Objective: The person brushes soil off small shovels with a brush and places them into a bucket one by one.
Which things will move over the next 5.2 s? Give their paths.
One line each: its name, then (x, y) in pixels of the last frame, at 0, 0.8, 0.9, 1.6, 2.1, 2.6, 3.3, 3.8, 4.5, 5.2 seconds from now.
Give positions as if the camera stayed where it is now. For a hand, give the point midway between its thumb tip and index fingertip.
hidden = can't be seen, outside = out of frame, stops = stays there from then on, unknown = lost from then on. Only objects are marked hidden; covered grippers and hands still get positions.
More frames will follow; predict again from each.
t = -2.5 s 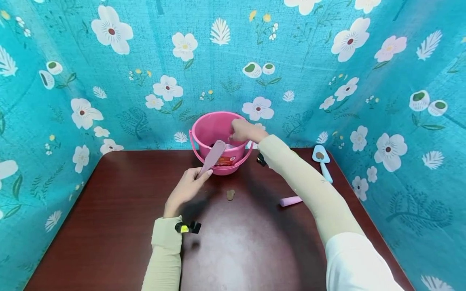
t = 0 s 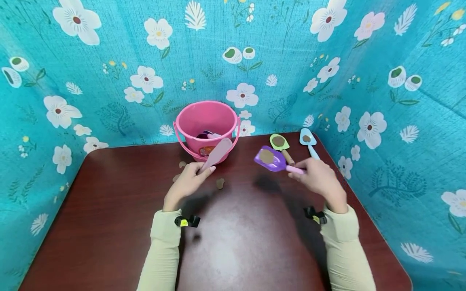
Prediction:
mauve flat brush: (216, 154) (231, 162) (230, 161) (207, 155) (225, 158) (215, 154) (225, 157) (214, 153) (226, 158) (214, 155)
purple shovel with pink handle: (280, 166) (239, 157) (240, 157) (236, 156) (242, 156) (243, 155) (250, 153) (249, 154) (243, 155) (236, 157)
left hand: (214, 174) (226, 180) (226, 180) (205, 171) (221, 176) (212, 173) (222, 176) (214, 172) (223, 177) (210, 173)
right hand: (293, 173) (253, 168) (254, 168) (254, 166) (254, 165) (255, 165) (256, 165) (256, 165) (254, 164) (250, 165)

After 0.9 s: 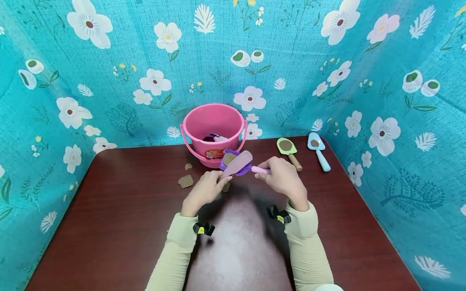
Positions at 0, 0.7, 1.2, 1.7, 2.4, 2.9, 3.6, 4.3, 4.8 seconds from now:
mauve flat brush: (236, 165) (213, 158) (231, 161) (221, 157) (231, 161) (220, 157) (232, 162) (220, 158) (223, 157)
left hand: (231, 184) (211, 175) (226, 180) (217, 176) (228, 180) (219, 175) (228, 181) (216, 177) (220, 177)

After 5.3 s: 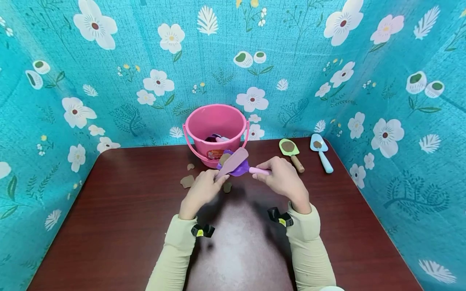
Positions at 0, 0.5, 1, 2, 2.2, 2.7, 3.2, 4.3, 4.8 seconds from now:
mauve flat brush: (232, 162) (225, 161) (208, 156) (239, 166) (235, 165) (212, 159) (230, 162) (207, 154) (202, 151)
left hand: (228, 183) (219, 181) (207, 174) (232, 186) (230, 185) (210, 178) (225, 183) (206, 176) (204, 172)

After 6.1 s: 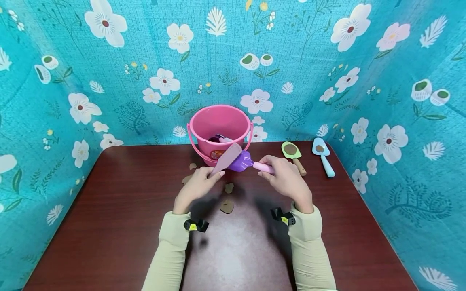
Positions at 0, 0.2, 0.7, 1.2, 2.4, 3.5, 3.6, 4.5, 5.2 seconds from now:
mauve flat brush: (226, 159) (224, 161) (221, 162) (219, 162) (224, 158) (232, 160) (229, 159) (237, 161) (219, 154)
left hand: (223, 180) (220, 180) (217, 181) (214, 181) (221, 177) (227, 181) (225, 180) (233, 183) (218, 177)

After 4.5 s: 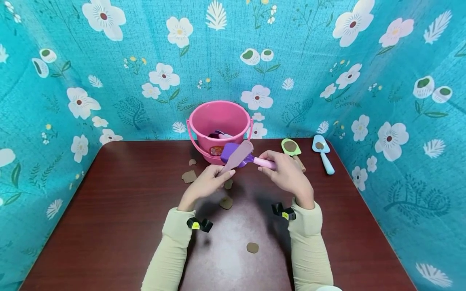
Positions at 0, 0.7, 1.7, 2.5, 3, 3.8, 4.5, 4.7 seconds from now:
mauve flat brush: (237, 157) (219, 150) (221, 152) (235, 155) (221, 150) (221, 151) (211, 146) (213, 147)
purple shovel with pink handle: (250, 158) (253, 156) (251, 158) (252, 158) (253, 156) (252, 156) (252, 125) (239, 118)
left hand: (232, 179) (217, 173) (220, 173) (229, 179) (220, 172) (221, 172) (214, 167) (214, 167)
right hand: (263, 165) (268, 163) (266, 164) (265, 163) (266, 163) (267, 163) (263, 136) (249, 124)

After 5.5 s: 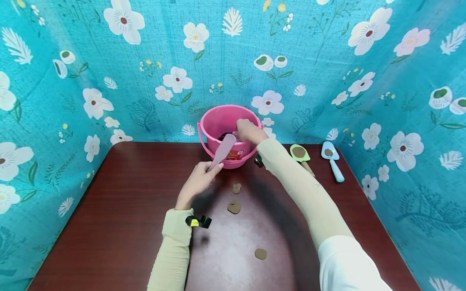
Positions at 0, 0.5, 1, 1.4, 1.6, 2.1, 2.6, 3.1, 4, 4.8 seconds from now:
mauve flat brush: (223, 151) (225, 152) (229, 154) (231, 156) (231, 156) (231, 156) (237, 159) (247, 165) (246, 168) (239, 169)
green shovel with wooden handle: (302, 159) (302, 159) (302, 159) (304, 160) (304, 161) (303, 160) (276, 166) (263, 170) (262, 171) (267, 168)
left hand: (225, 170) (225, 172) (227, 175) (229, 175) (229, 176) (229, 175) (234, 178) (242, 185) (239, 186) (233, 186)
right hand: (239, 133) (241, 122) (294, 130) (310, 169) (310, 169) (310, 168) (284, 172) (271, 174) (269, 173) (273, 172)

